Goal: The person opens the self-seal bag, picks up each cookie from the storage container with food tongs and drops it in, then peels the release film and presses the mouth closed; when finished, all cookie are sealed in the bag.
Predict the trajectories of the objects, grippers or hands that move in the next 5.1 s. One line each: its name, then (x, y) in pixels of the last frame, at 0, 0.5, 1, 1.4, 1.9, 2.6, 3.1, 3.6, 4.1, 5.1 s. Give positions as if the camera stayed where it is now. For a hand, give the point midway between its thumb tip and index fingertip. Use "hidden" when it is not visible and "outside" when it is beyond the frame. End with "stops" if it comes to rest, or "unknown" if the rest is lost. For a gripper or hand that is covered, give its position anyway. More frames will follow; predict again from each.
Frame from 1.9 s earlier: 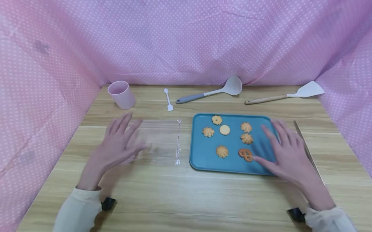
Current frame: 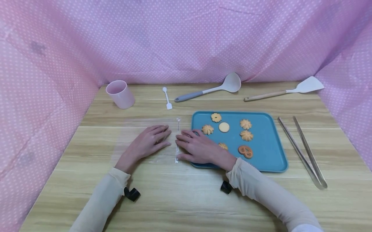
metal food tongs: (303, 153) (303, 153) (303, 153) (303, 153) (303, 153) (303, 153) (303, 153) (303, 153) (314, 152) (312, 150)
left hand: (168, 138) (166, 136) (159, 132) (156, 131) stops
right hand: (174, 150) (174, 150) (174, 148) (174, 146) (192, 141) (237, 137) (285, 139) (310, 151) stops

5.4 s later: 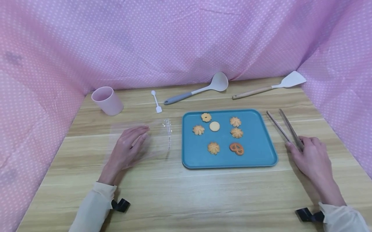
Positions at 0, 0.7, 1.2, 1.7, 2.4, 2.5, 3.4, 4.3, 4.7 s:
metal food tongs: (290, 138) (283, 132) (268, 130) (252, 131) (238, 132) (237, 132) (232, 131) (231, 131) (227, 131)
right hand: (296, 142) (288, 139) (274, 135) (257, 134) (243, 134) (242, 134) (236, 134) (235, 135) (231, 136)

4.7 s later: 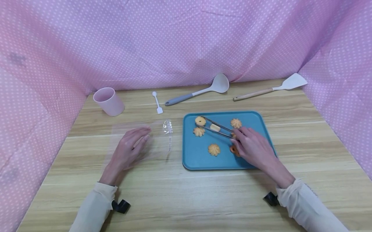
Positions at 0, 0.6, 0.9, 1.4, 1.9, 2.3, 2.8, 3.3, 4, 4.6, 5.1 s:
metal food tongs: (227, 132) (217, 135) (210, 137) (199, 140) (189, 142) (181, 144) (176, 145) (186, 142) (208, 138) (221, 139) (225, 140)
flower cookie with center hole: (200, 121) (189, 126) (182, 129) (170, 133) (159, 137) (152, 140) (148, 142) (148, 145) stops
right hand: (232, 137) (221, 140) (214, 141) (203, 144) (191, 145) (183, 147) (177, 146) (187, 144) (210, 141) (224, 143) (230, 145)

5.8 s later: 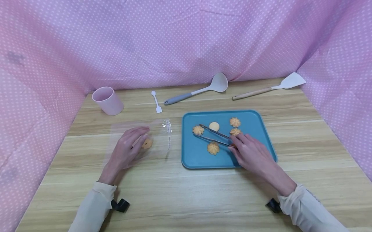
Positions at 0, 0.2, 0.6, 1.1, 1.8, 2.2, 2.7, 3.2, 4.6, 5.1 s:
metal food tongs: (225, 140) (225, 140) (225, 140) (224, 140) (213, 140) (205, 141) (194, 142) (185, 144) (185, 143) (205, 139)
swirled star-shaped cookie: (198, 130) (199, 130) (198, 130) (196, 130) (184, 132) (175, 133) (165, 136) (155, 140) (148, 145) (148, 145)
right hand: (230, 145) (230, 145) (230, 145) (228, 143) (217, 143) (208, 144) (197, 145) (187, 147) (188, 145) (207, 142)

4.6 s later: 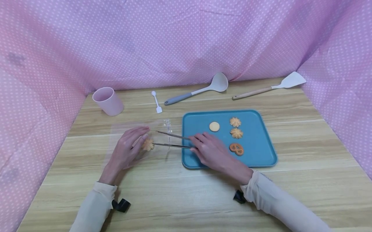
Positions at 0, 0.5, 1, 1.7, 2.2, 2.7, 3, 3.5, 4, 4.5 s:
metal food tongs: (185, 142) (205, 139) (219, 137) (238, 138) (240, 140) (241, 141) (241, 140) (240, 140) (239, 140) (234, 139)
plain round pale cookie: (214, 126) (214, 126) (214, 126) (214, 126) (214, 126) (214, 127) (213, 127) (212, 127) (210, 127) (205, 127)
right hand: (188, 145) (207, 142) (222, 140) (242, 142) (245, 145) (246, 146) (246, 145) (245, 145) (244, 145) (240, 144)

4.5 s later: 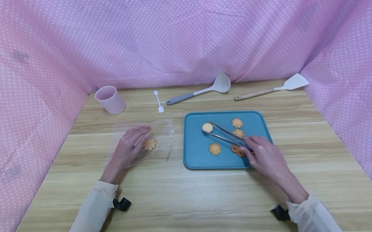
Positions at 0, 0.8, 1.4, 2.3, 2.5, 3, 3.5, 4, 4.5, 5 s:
metal food tongs: (237, 140) (218, 141) (205, 142) (184, 143) (181, 142) (179, 141) (191, 141) (209, 139) (227, 138) (247, 138)
plain round pale cookie: (208, 128) (188, 132) (174, 134) (155, 137) (152, 136) stops
right hand: (242, 145) (222, 145) (209, 146) (187, 145) (183, 144) (180, 144) (193, 144) (211, 142) (230, 142) (251, 143)

